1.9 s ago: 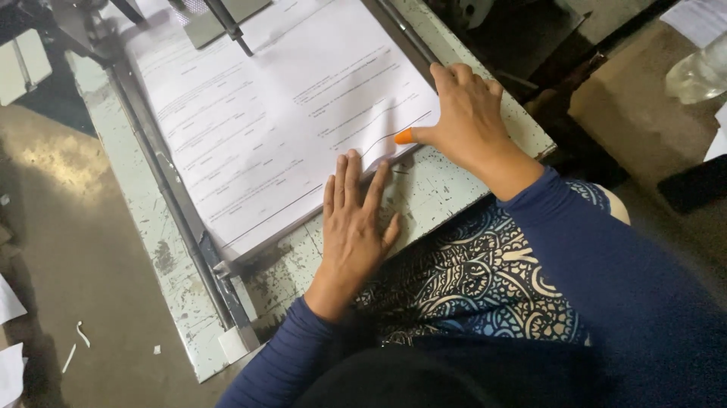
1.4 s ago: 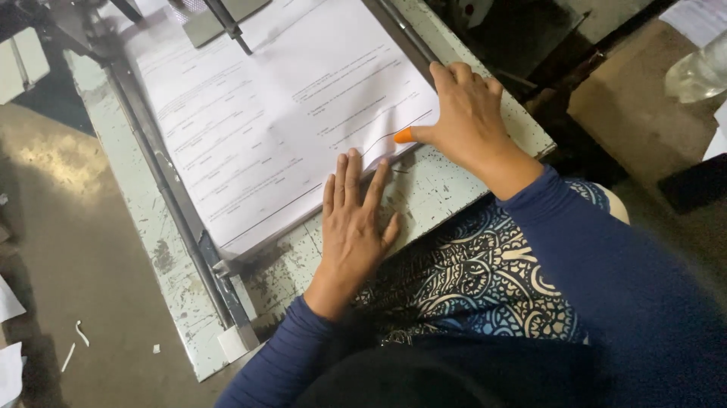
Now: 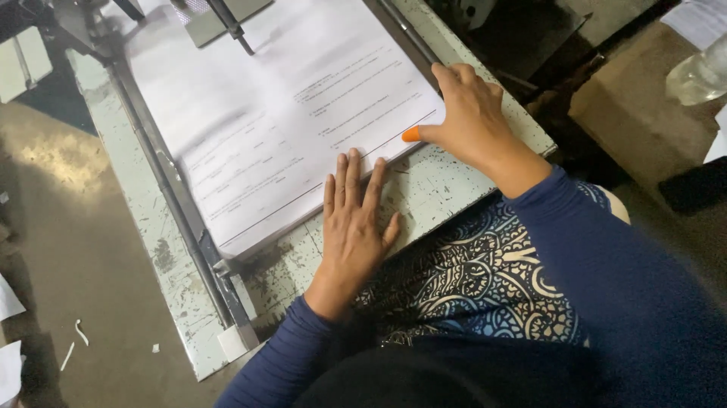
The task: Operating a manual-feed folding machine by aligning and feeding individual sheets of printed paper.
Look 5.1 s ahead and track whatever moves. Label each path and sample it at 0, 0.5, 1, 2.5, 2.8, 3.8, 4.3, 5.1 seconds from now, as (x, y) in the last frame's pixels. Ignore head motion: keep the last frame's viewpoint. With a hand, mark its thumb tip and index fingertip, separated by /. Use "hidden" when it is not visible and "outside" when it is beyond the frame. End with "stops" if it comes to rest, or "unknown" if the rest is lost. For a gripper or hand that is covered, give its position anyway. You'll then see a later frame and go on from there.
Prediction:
right hand: (406, 136)/(435, 67) (408, 136)/(436, 65) (392, 140)/(432, 75) (408, 136)/(437, 70) (405, 136)/(436, 70) (403, 135)/(436, 70) (401, 139)/(436, 69) (395, 139)/(433, 69)

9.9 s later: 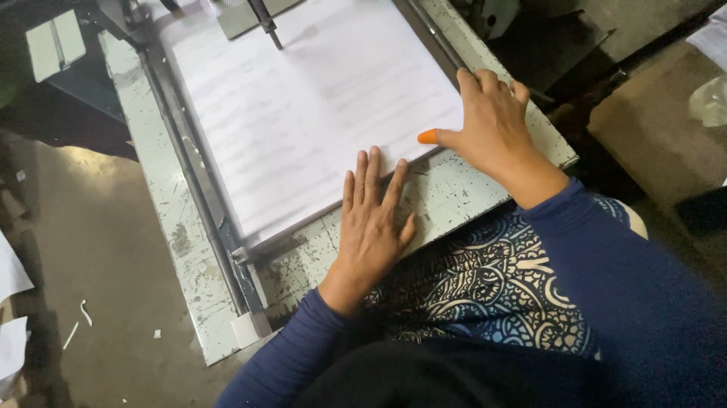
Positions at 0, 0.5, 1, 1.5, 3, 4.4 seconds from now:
right hand: (420, 136)/(460, 71) (416, 138)/(461, 74) (414, 139)/(460, 74) (417, 143)/(459, 80) (412, 142)/(468, 92) (425, 139)/(467, 71)

